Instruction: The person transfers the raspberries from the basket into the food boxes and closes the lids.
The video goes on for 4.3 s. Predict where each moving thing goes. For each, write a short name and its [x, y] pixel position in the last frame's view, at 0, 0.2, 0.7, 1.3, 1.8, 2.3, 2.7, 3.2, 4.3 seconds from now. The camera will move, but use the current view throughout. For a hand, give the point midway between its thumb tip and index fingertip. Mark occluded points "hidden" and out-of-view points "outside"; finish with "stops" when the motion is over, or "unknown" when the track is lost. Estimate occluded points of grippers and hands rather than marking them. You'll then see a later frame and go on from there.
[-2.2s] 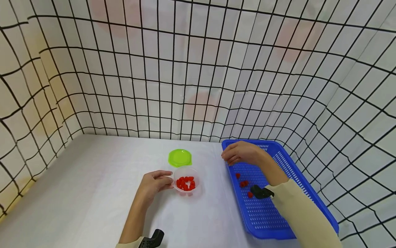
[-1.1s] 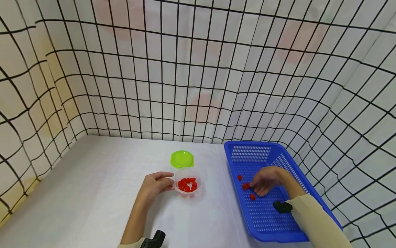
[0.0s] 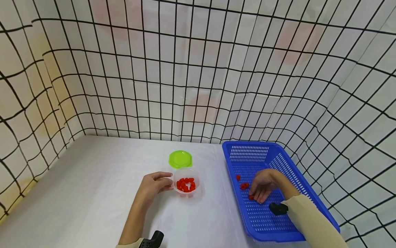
red raspberry: [251, 197] [252, 196] [251, 189] [235, 164] [213, 165] [198, 173] [192, 178] [192, 179] hidden
right hand: [253, 195] [253, 194] [252, 185] [237, 163] [215, 162] [200, 170] [194, 174] [193, 176] [217, 157]

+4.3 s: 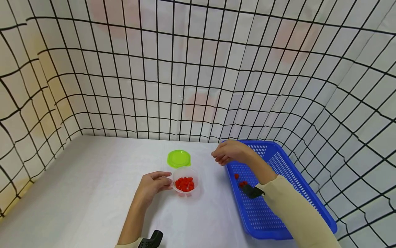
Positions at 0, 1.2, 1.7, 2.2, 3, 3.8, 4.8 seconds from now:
red raspberry: [245, 183] [245, 183] [245, 184] [245, 184] [247, 178] [223, 159] [194, 170]
right hand: [215, 156] [246, 175] [248, 180] [246, 182] [248, 177] [226, 156] [197, 167]

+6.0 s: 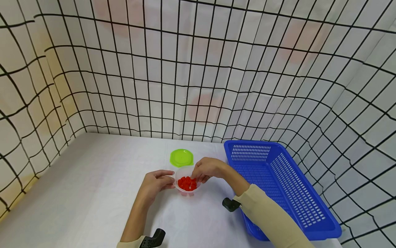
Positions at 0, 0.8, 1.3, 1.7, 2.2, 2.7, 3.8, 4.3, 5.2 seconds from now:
red raspberry: [243, 185] [243, 185] [243, 185] [243, 185] [243, 185] [243, 185] [244, 178] [238, 164] [205, 169]
right hand: [194, 178] [206, 163] [233, 155] [244, 167] [246, 181] [244, 183] [245, 175] [240, 161] [206, 166]

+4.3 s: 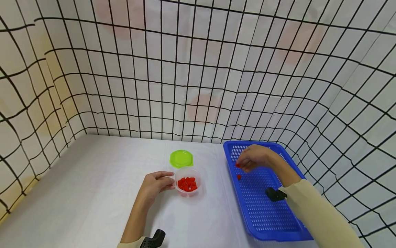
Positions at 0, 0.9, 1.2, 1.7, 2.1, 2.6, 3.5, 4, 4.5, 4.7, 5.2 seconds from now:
red raspberry: [238, 165] [204, 170] [196, 175] [193, 178] [193, 178] [193, 179] hidden hidden hidden hidden hidden
right hand: [239, 162] [206, 167] [198, 171] [194, 174] [194, 176] [194, 176] [194, 176] [212, 159] [239, 156] [242, 161] [242, 167]

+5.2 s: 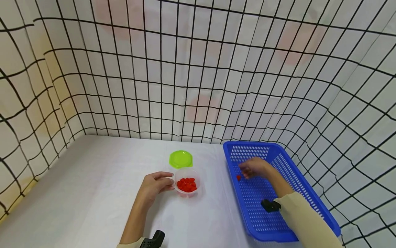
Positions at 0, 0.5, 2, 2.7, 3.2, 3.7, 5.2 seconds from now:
red raspberry: [238, 178] [238, 178] [239, 179] [243, 160] [223, 157] [200, 165] [190, 175]
right hand: [242, 167] [241, 169] [240, 176] [243, 158] [225, 155] [202, 163] [192, 173]

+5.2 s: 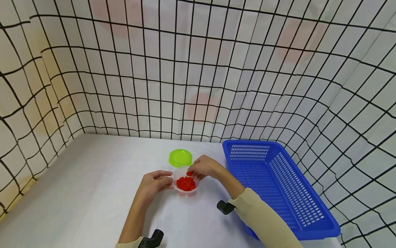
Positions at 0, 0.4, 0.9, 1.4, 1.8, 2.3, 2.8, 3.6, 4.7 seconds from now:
green plastic lid: [180, 158] [180, 158] [180, 158] [180, 158] [180, 158] [180, 158] [182, 158] [181, 156] [186, 163]
left hand: [175, 175] [175, 175] [175, 175] [168, 167] [165, 152] [172, 153] [173, 153] [172, 152] [176, 161]
right hand: [191, 172] [192, 172] [192, 172] [197, 160] [202, 154] [198, 155] [196, 153] [196, 150] [200, 163]

